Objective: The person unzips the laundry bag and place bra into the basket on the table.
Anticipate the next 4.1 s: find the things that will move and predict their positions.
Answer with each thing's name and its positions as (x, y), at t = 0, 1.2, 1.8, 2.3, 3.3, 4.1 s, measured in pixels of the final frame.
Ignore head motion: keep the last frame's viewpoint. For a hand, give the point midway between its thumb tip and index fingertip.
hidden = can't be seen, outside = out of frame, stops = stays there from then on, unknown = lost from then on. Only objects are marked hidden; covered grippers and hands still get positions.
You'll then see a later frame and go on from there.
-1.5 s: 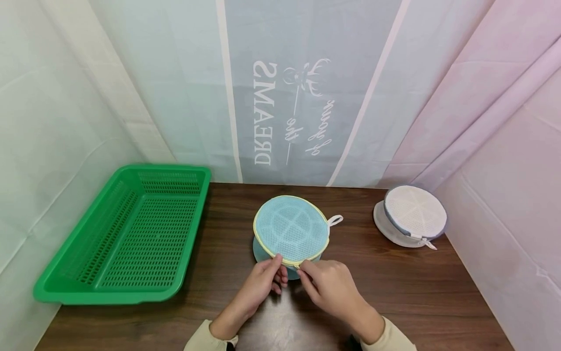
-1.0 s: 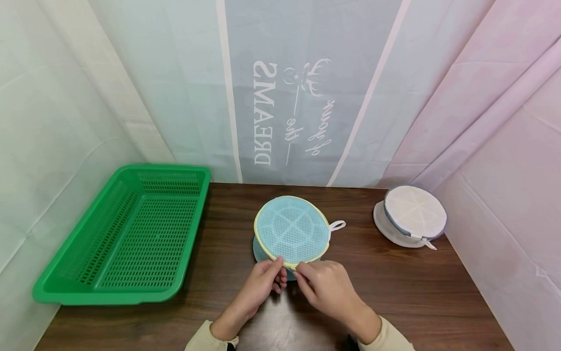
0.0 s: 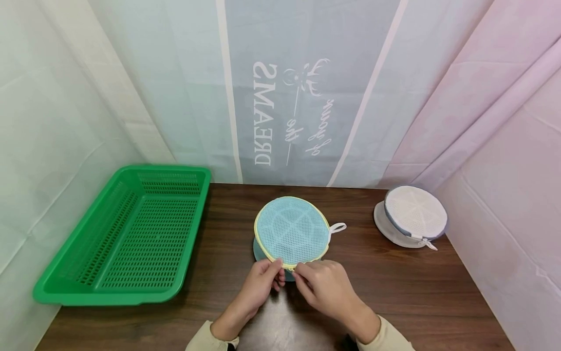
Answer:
right hand: (303, 282) (304, 281) (308, 278) (315, 277) (333, 267) (342, 261)

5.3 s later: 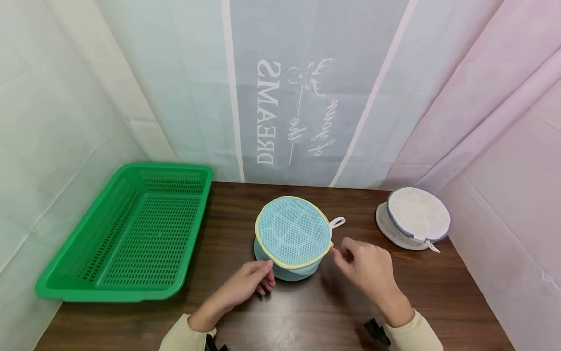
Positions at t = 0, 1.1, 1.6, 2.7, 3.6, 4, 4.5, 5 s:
left hand: (277, 275) (259, 243) (263, 243) (267, 251) (265, 254) stops
right hand: (347, 257) (293, 263) (286, 269) (293, 263) (292, 263) (295, 256) (309, 246) (331, 232)

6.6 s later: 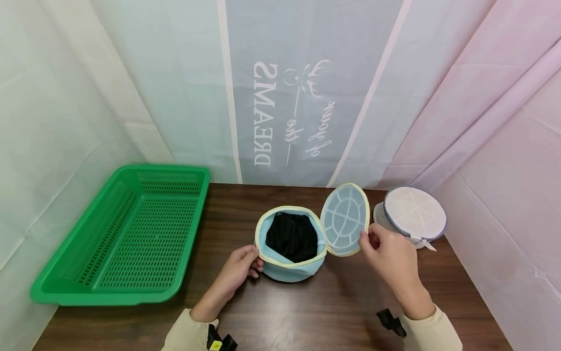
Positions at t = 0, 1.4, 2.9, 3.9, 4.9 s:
right hand: (374, 241) (383, 268) (376, 277) (333, 264) (324, 274)

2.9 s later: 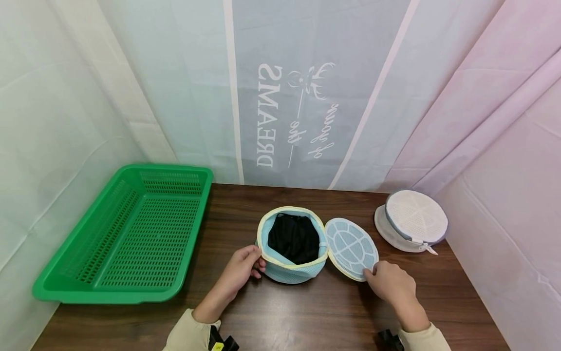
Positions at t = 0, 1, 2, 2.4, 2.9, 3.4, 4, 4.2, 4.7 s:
left hand: (266, 257) (267, 255) (284, 250) (299, 237) (298, 226) (295, 221) (297, 226) stops
right hand: (378, 281) (334, 267) (325, 276) stops

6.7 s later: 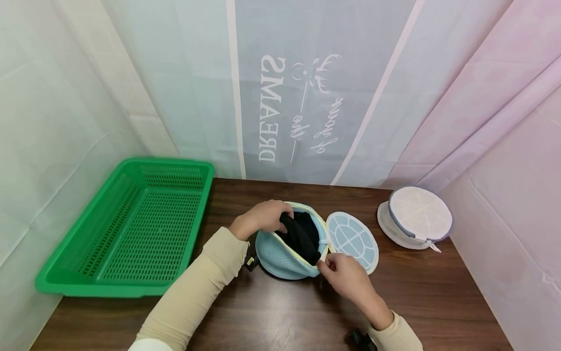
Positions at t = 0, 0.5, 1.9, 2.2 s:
black bra: (300, 235) (301, 230) (298, 198) (296, 195)
left hand: (293, 228) (296, 221) (292, 186) (290, 187)

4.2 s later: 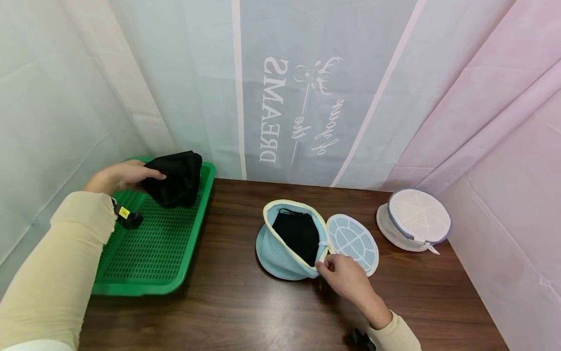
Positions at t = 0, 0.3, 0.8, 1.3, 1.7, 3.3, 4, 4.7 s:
black bra: hidden (169, 186) (176, 198) (181, 202) stops

